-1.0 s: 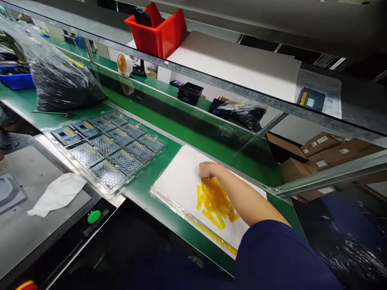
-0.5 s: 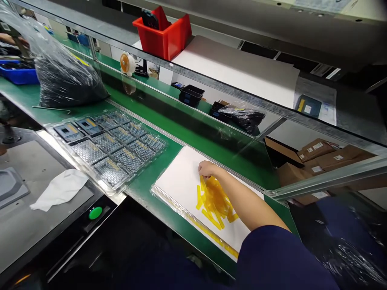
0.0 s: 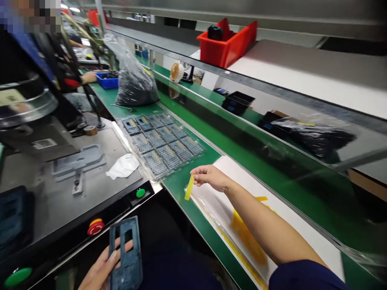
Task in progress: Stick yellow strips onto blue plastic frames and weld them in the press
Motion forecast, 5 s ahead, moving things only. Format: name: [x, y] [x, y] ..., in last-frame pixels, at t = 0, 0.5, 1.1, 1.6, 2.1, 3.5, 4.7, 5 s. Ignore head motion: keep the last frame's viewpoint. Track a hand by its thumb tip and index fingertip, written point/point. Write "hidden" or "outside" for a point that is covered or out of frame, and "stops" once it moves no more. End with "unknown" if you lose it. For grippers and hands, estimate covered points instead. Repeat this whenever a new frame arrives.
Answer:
blue plastic frame: [126, 253] [117, 259] [117, 255] [119, 250] [120, 251] [93, 248] [60, 161] [54, 161]
yellow strip: [189, 188] [141, 206] [127, 218] [124, 221] [128, 221] [103, 249] [72, 163] [67, 164]
left hand: [119, 250]/[118, 237] [110, 251]/[116, 238] [110, 247]/[115, 234] [112, 248]/[116, 234] [113, 248]/[117, 234] [103, 253]/[99, 232] [63, 277]/[80, 259] [55, 277]/[56, 266]
right hand: [193, 178]/[191, 175] [146, 193]/[146, 189] [135, 204]/[139, 209] [134, 211]/[139, 212] [138, 208]/[141, 212] [130, 254]/[117, 222] [79, 159]/[77, 154] [78, 173]/[78, 166]

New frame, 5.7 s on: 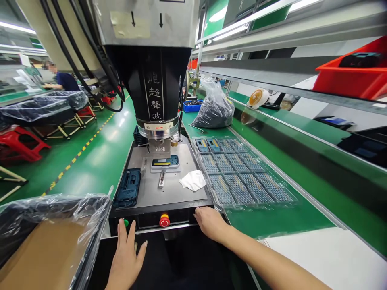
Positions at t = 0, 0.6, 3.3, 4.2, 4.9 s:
blue plastic frame: [165, 161] [165, 161] [176, 261] [175, 265] [174, 267]
yellow strip: [161, 164] hidden [173, 252] [172, 257] [166, 255]
left hand: [144, 240]/[134, 221] [153, 286]/[153, 259] unknown
right hand: [197, 214]/[198, 219] [191, 212]/[193, 215] [179, 238]/[181, 243] [176, 253]/[175, 250] [174, 248]/[169, 251]

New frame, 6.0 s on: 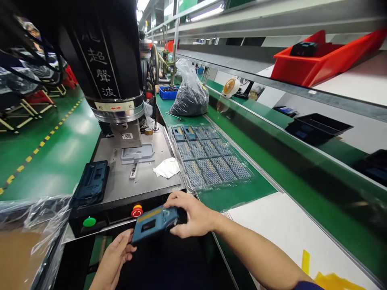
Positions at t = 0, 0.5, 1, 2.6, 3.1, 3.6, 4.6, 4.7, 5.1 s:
blue plastic frame: [156, 223] [189, 147] [184, 148] stops
yellow strip: [150, 215] [191, 145] [187, 146] stops
blue plastic frame: [91, 181] [91, 181] [91, 181] hidden hidden [136, 218] [153, 245] [153, 244] [149, 242]
yellow strip: hidden hidden hidden [311, 273] [284, 236] [199, 202] [151, 225] stops
left hand: [131, 231]/[134, 229] [131, 242]/[128, 243] [131, 240]/[128, 243] unknown
right hand: [174, 234]/[164, 209] [191, 154]/[198, 147] [182, 156]/[187, 154] [306, 257]/[306, 247] [289, 227]/[288, 223] [206, 191]/[202, 188] [161, 213]/[159, 211] stops

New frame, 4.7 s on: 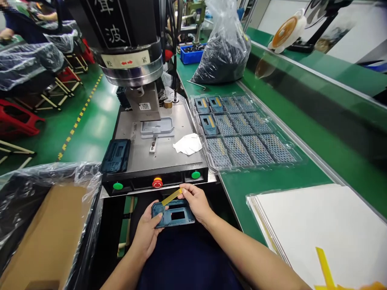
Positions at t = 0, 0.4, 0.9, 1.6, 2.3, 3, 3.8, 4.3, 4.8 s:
blue plastic frame: [174, 213] [170, 211] [167, 210] [167, 210] [166, 214] stops
yellow strip: [172, 197] [172, 196] [168, 198] [169, 201] stops
right hand: [182, 189]/[179, 186] [182, 188]/[179, 186] [179, 194]/[177, 192] [179, 197]/[176, 194] [178, 200]/[176, 200] [178, 198]/[176, 194] [180, 200]/[178, 195] [179, 200]/[177, 194] [179, 203]/[177, 195]

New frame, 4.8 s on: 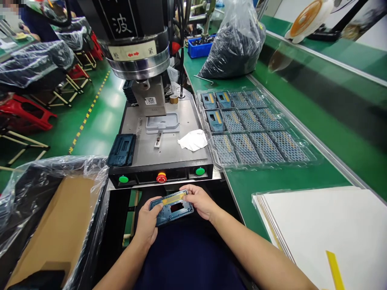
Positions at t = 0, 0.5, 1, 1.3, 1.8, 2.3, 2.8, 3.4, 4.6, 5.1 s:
blue plastic frame: [172, 208] [171, 206] [164, 199] [163, 202] [174, 211] [173, 213] [169, 213] [165, 205] [162, 120] [160, 120]
yellow strip: [174, 198] [174, 197] [169, 208] [169, 212] [177, 202] [169, 202] [163, 203] [155, 199] [156, 123] [154, 124]
left hand: [164, 201]/[161, 197] [165, 202]/[161, 198] [152, 209]/[157, 211] [152, 210]/[155, 215] [166, 207]/[166, 208] [170, 204]/[174, 198] [167, 206]/[170, 198] [161, 201]/[163, 191] unknown
right hand: [182, 198]/[181, 191] [182, 197]/[179, 190] [185, 212]/[181, 213] [187, 217]/[182, 219] [183, 198]/[183, 188] [178, 199]/[172, 183] [172, 198]/[167, 185] [167, 204]/[172, 176] [172, 124]/[165, 117] [163, 122]/[162, 116]

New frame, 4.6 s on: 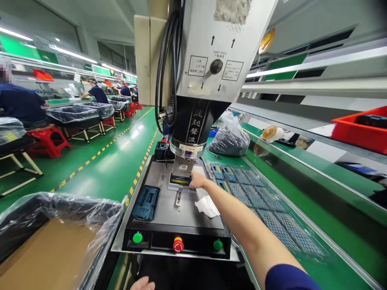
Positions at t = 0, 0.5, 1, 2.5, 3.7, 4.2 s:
right hand: [192, 187]/[186, 178] [184, 182]/[183, 177] [194, 232]/[199, 242] [218, 244]/[218, 253] [181, 182]/[184, 183] [182, 181]/[185, 184]

